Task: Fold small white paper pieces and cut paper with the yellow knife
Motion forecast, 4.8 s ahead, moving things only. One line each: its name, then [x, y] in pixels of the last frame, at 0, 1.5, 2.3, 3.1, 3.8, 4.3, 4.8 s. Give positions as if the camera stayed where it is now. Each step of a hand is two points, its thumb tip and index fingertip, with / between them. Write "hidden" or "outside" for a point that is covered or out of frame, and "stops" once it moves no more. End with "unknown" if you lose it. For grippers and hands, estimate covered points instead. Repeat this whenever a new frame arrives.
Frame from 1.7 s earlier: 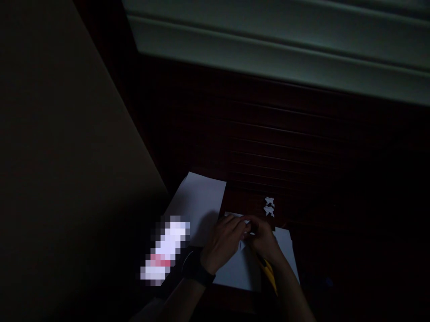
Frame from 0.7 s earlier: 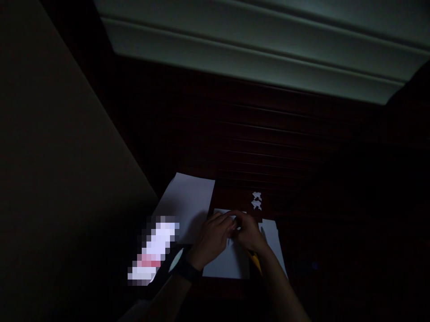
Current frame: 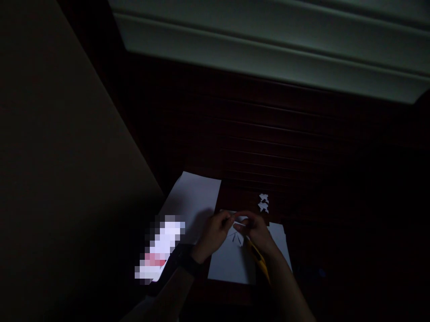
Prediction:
small folded white paper: [238, 228] [234, 219] [234, 220] [230, 286] [239, 286] [242, 297] outside
left hand: [234, 218]/[233, 225] [230, 213]/[231, 217] [235, 220]/[235, 218] [239, 302]/[236, 282] [250, 313]/[241, 275] [246, 302]/[235, 273] outside/[234, 290]
right hand: [236, 226]/[236, 216] [232, 228]/[234, 211] [234, 229]/[237, 211] [235, 305]/[240, 270] [241, 307]/[247, 258] outside/[252, 287] outside/[259, 321]

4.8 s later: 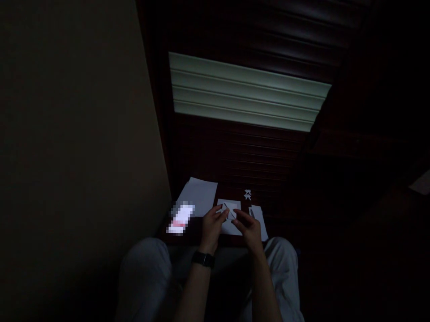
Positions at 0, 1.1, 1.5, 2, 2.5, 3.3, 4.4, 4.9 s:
left hand: [228, 211]/[225, 205] [230, 215]/[228, 210] [228, 215]/[226, 214] [227, 217]/[224, 215] [229, 217]/[223, 212] [233, 219]/[227, 214] [231, 219]/[225, 213] [229, 218]/[223, 212]
right hand: [235, 221]/[235, 211] [235, 223]/[234, 219] [235, 220]/[233, 219] [232, 224]/[231, 223] [237, 219]/[235, 220] [238, 220]/[238, 222] [237, 220]/[237, 224] [236, 220]/[235, 224]

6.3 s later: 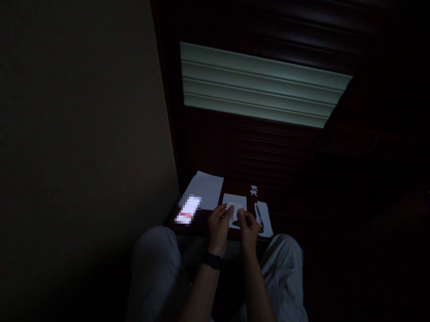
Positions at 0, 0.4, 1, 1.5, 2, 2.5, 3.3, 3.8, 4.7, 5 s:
left hand: [234, 208]/[232, 205] [235, 210]/[235, 208] [234, 210]/[234, 209] [235, 212]/[237, 209] [233, 210]/[236, 206] [237, 212]/[236, 208] [238, 215]/[234, 208] [239, 217]/[236, 210] stops
right hand: [242, 213]/[239, 217] [239, 217]/[239, 219] [236, 219]/[235, 219] [237, 217]/[235, 221] [239, 217]/[237, 216] [244, 215]/[250, 209] [251, 212]/[248, 207] [246, 214]/[243, 212] [242, 218]/[240, 216] [242, 221]/[240, 219]

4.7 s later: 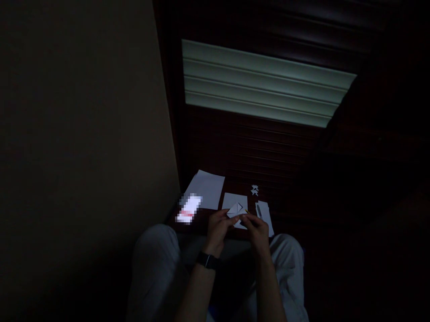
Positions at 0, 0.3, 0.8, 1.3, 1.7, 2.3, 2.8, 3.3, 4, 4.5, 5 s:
small folded white paper: [236, 210] [237, 211] [239, 210] [239, 210] [240, 209] [238, 207] [239, 209] [236, 210] [237, 211] [235, 214] [240, 219]
right hand: [244, 218]/[242, 216] [243, 221]/[241, 218] [245, 217]/[244, 215] [243, 219]/[243, 217] [250, 213]/[246, 214] [246, 212]/[246, 213] [247, 214]/[246, 214] [247, 214]/[249, 213] [243, 216]/[251, 211] [239, 220]/[245, 208] [239, 221]/[246, 211]

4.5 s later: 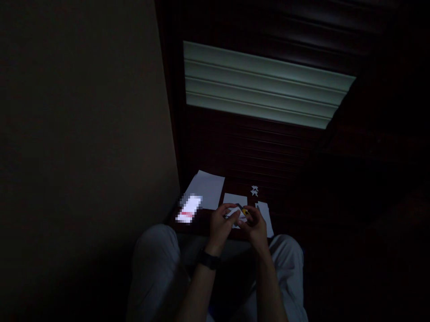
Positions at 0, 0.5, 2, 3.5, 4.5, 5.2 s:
small folded white paper: [236, 215] [240, 219] [243, 219] [242, 218] [240, 231] [240, 228]
left hand: [239, 211]/[237, 207] [240, 210]/[240, 209] [240, 211]/[241, 212] [242, 215]/[242, 212] [243, 224]/[244, 214] [244, 221]/[242, 215]
right hand: [239, 221]/[246, 208] [239, 221]/[247, 211] [245, 218]/[250, 209] [251, 215]/[252, 212] [246, 232]/[245, 227] [249, 223]/[247, 223]

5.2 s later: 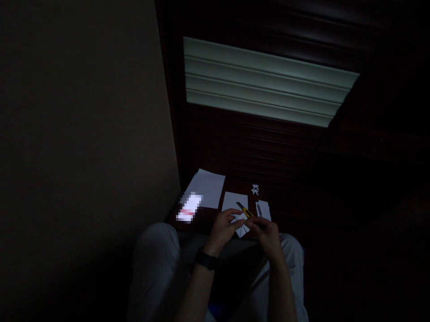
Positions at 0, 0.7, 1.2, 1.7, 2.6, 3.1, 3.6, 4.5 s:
small folded white paper: [241, 227] [240, 222] [241, 221] [242, 223] [242, 223] [241, 228] [242, 229] [248, 221]
right hand: [249, 222]/[248, 222] [248, 218]/[248, 220] [250, 214]/[250, 217] [251, 215]/[252, 220] [249, 219]/[251, 224] [250, 217]/[250, 216] [249, 218]/[252, 215] [253, 215]/[257, 211]

